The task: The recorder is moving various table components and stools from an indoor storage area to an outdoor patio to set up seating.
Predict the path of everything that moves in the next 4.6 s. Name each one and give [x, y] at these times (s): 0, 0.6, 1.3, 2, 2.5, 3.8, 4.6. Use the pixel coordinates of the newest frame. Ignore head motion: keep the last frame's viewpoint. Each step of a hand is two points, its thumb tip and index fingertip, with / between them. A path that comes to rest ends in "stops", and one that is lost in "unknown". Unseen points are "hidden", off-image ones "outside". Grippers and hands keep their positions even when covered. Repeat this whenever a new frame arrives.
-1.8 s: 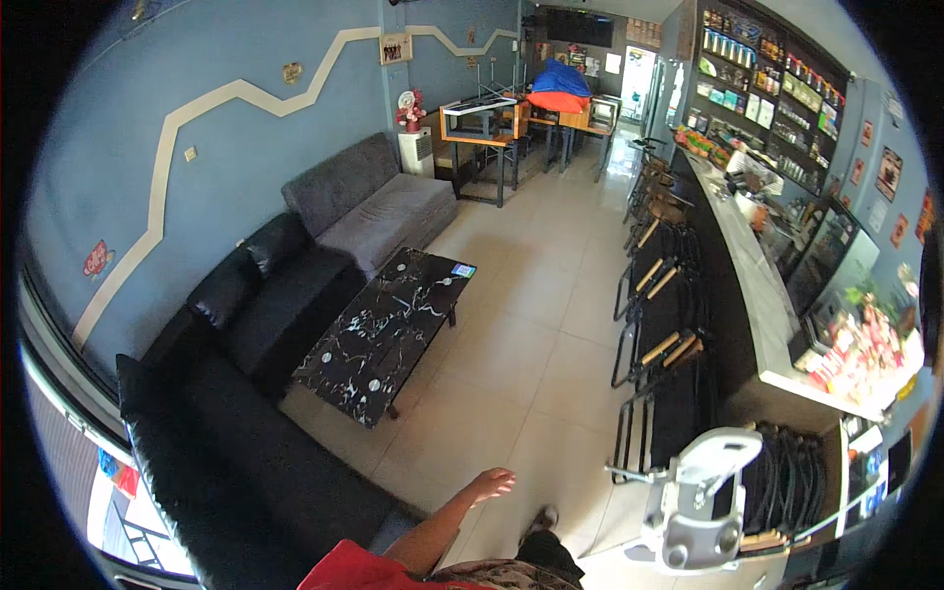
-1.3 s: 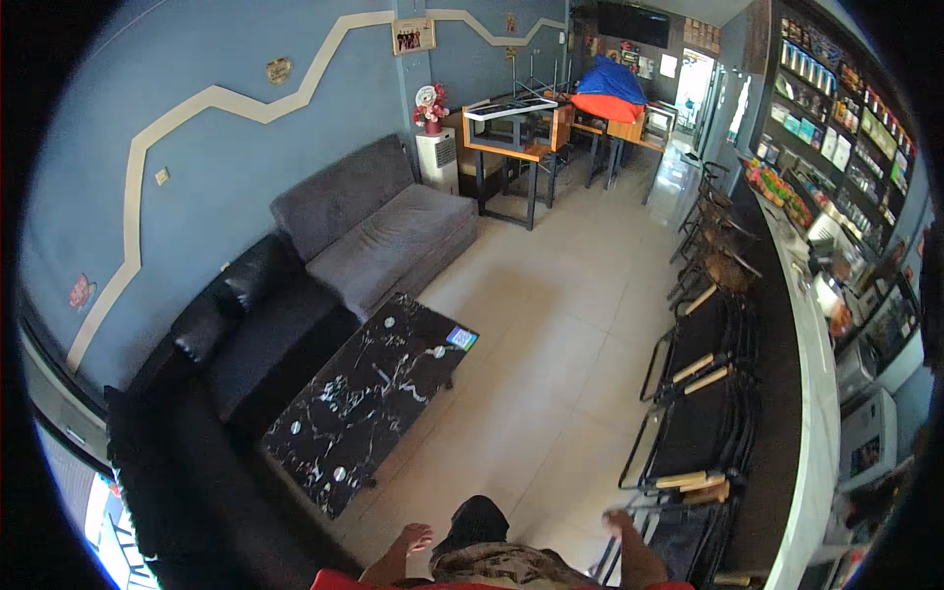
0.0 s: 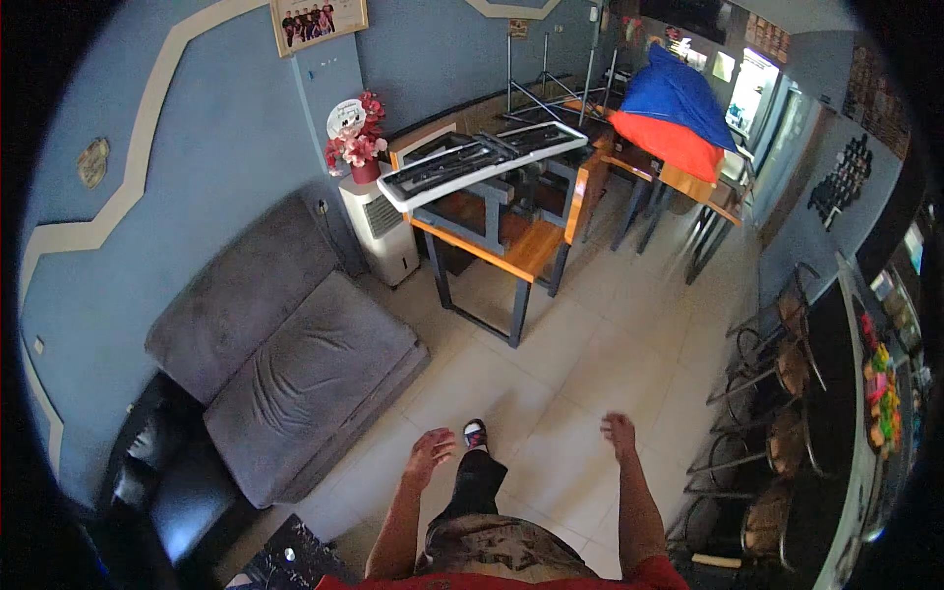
white folding bench: [484, 159] [484, 159] [498, 171] [500, 167] [504, 170] outside hidden
left hand: [445, 430]/[457, 429] [482, 165]/[492, 170] [485, 160]/[476, 148] [481, 165]/[471, 150] [486, 173]/[456, 165] outside unknown
right hand: [616, 424]/[614, 420] [563, 181]/[558, 185] [530, 187]/[521, 167] [536, 180]/[524, 162] [546, 157]/[537, 152] outside unknown

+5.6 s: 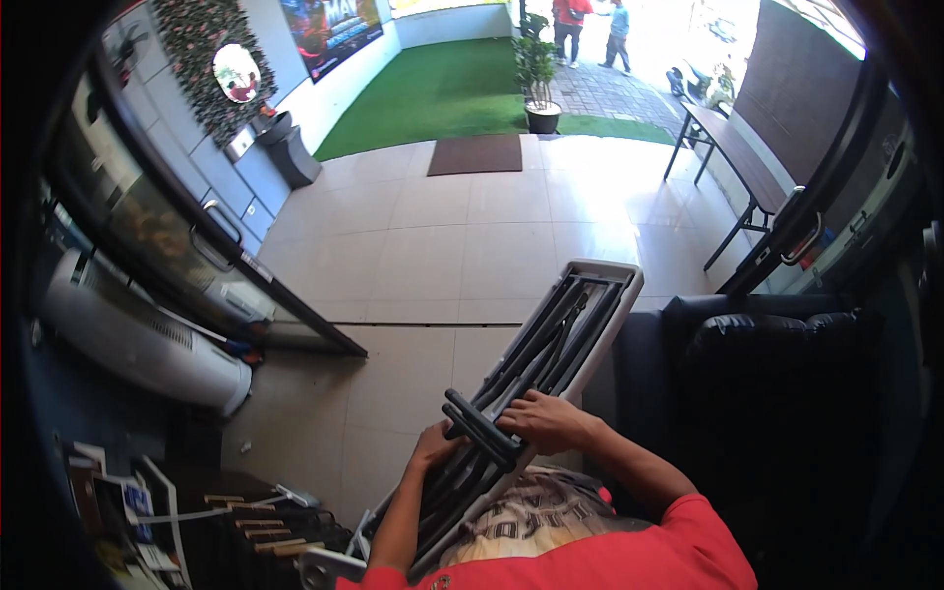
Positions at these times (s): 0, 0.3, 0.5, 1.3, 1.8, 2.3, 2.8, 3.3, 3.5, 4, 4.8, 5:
white folding bench: [494, 420] [508, 308] [522, 255] [584, 131] [625, 112] [652, 70] [656, 77] [665, 82] [671, 74] [675, 84] [691, 141] [691, 146]
left hand: [472, 435]/[455, 424] [474, 328]/[456, 324] [491, 275]/[475, 274] [573, 141]/[571, 132] [618, 108]/[619, 100] [646, 64]/[649, 62] [659, 64]/[662, 62] [666, 69]/[668, 67] [668, 70]/[670, 68] [676, 81]/[678, 79] [672, 137]/[674, 141] [673, 140]/[675, 143]
right hand: [529, 439]/[504, 425] [523, 340]/[509, 293] [533, 248]/[538, 220] [730, 190]/[715, 189] [720, 215]/[711, 207] [669, 132]/[669, 135] [666, 127]/[670, 129] [675, 133]/[681, 134] [696, 122]/[703, 129] [700, 105]/[696, 111] [709, 139]/[707, 149] [710, 150]/[706, 157]

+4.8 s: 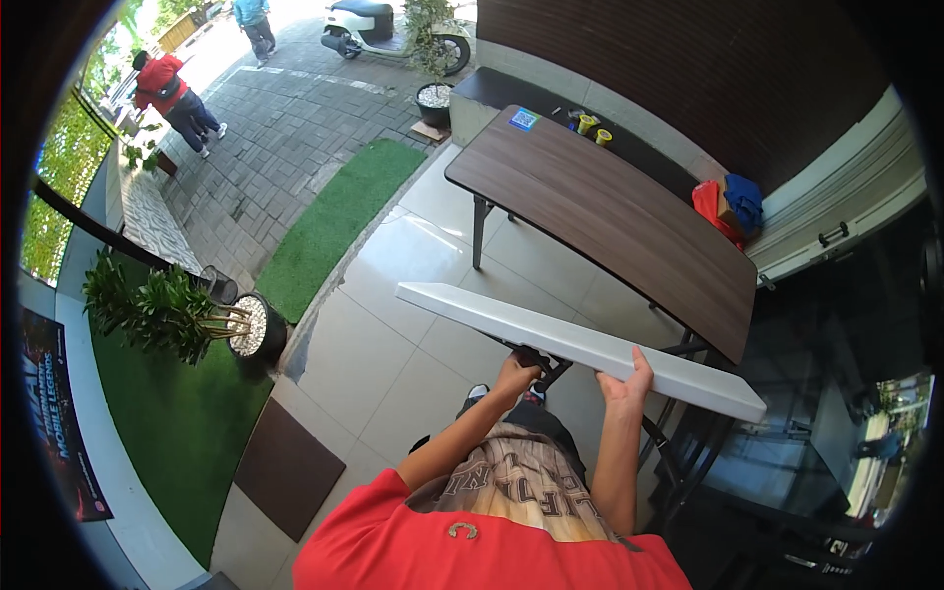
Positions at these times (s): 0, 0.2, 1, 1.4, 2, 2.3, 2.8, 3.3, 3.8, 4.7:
white folding bench: [583, 347] [582, 349] [559, 310] [567, 351] [561, 345] [529, 322] [547, 311] [569, 330] [585, 331] [609, 352]
left hand: [539, 367]/[539, 356] [539, 361]/[544, 360] [372, 333]/[368, 320] [529, 338]/[546, 324] [538, 349]/[551, 343] [527, 335]/[540, 329] [518, 323]/[526, 303] [392, 325]/[417, 300] [436, 324]/[456, 298] [470, 328]/[484, 323]
right hand: [635, 343]/[624, 341] [635, 346]/[622, 344] [632, 362]/[623, 353] [610, 371]/[601, 366] [559, 384]/[566, 356] [558, 358]/[540, 347] [579, 341]/[548, 326] [611, 376]/[580, 357] [624, 377]/[598, 352] [647, 405]/[625, 375]

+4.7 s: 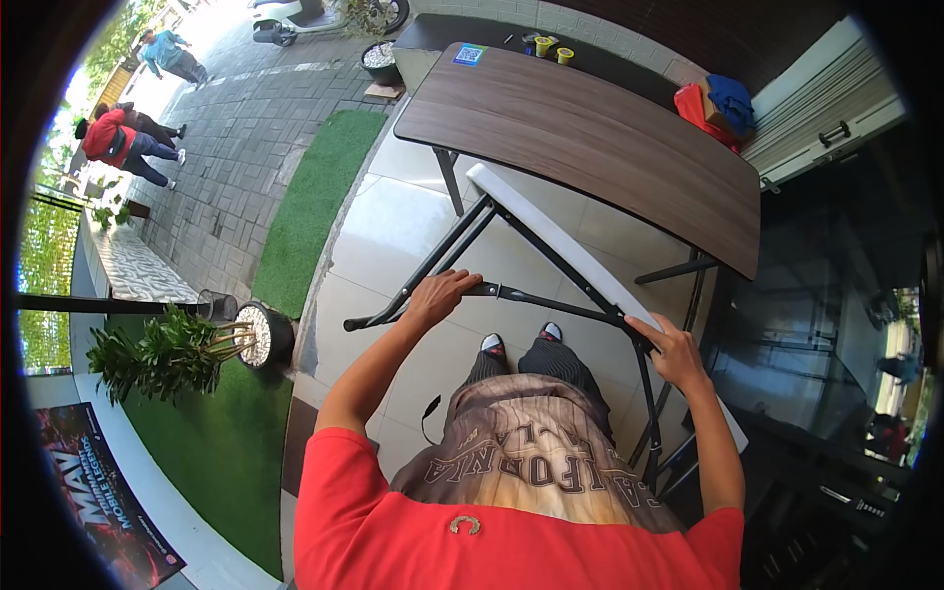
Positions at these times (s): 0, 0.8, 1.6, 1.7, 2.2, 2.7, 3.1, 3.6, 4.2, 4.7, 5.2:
white folding bench: [612, 292] [620, 298] [619, 318] [618, 315] [587, 312] [557, 313] [534, 300] [544, 284] [545, 293] stops
left hand: [460, 289]/[473, 280] [494, 326]/[496, 298] [474, 329]/[469, 302] [479, 326]/[470, 301] [542, 289]/[552, 289] [503, 331]/[512, 319] [481, 319]/[486, 306] [494, 300]/[500, 290] [494, 305]/[468, 298] [490, 315]/[491, 289] [469, 367]/[468, 363]
right hand: [662, 345]/[632, 317] [660, 342]/[631, 313] [656, 361]/[632, 326] [656, 359]/[635, 324] [612, 354]/[592, 327] [603, 397]/[623, 392] [587, 356]/[586, 352] [584, 339]/[588, 332] [584, 344]/[601, 349] [555, 332]/[572, 314] [526, 450]/[528, 448]

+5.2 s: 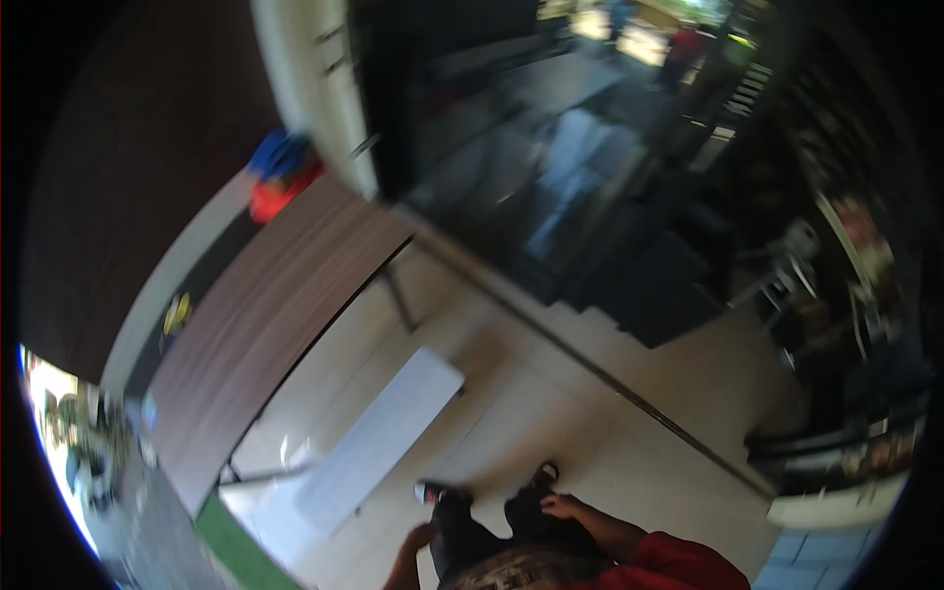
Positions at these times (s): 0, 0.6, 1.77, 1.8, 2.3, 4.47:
left hand: [435, 531]/[433, 528] [595, 429]/[589, 428] [714, 329]/[708, 334] [710, 323]/[703, 327] [705, 243]/[704, 247] [690, 131]/[689, 135]
right hand: [535, 510]/[537, 503] [650, 484]/[645, 481] [777, 359]/[773, 357] [774, 343]/[771, 342] [758, 277]/[756, 276] [734, 150]/[730, 156]

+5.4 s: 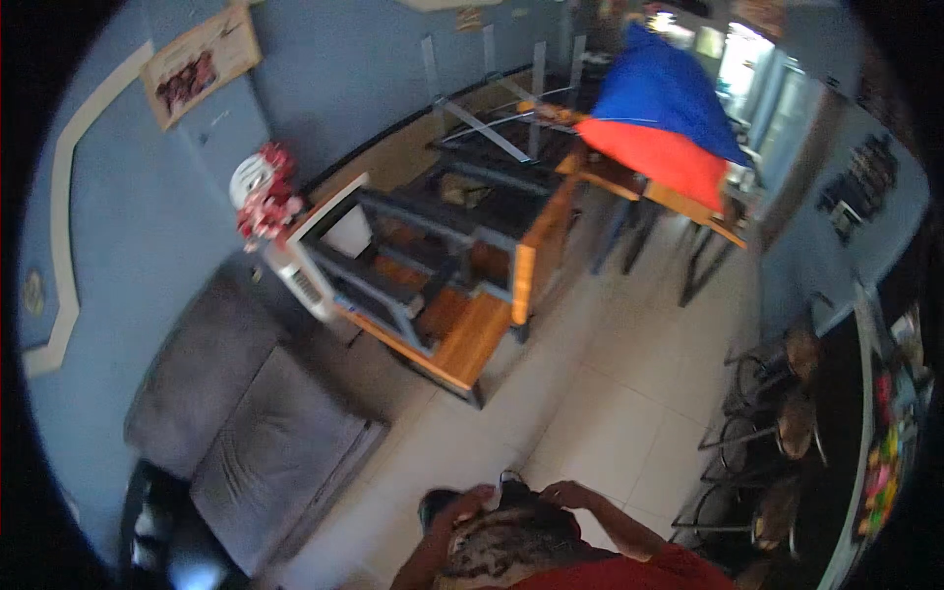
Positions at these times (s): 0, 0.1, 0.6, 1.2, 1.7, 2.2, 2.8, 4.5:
small wooden table with black frame: [369, 265] [369, 265] [369, 265] [360, 244] [355, 248] [344, 255] [336, 260] outside
left hand: [485, 492]/[491, 488] [451, 475]/[458, 468] [288, 289]/[302, 291] [303, 277]/[327, 272] [291, 279]/[308, 271] [291, 299]/[310, 287] [285, 300]/[302, 290] [355, 446]/[389, 470]
right hand: [541, 501]/[542, 499] [549, 485]/[548, 485] [464, 320]/[468, 315] [351, 295]/[369, 284] [342, 305]/[360, 293] [347, 208]/[365, 200] [341, 213]/[377, 220] outside

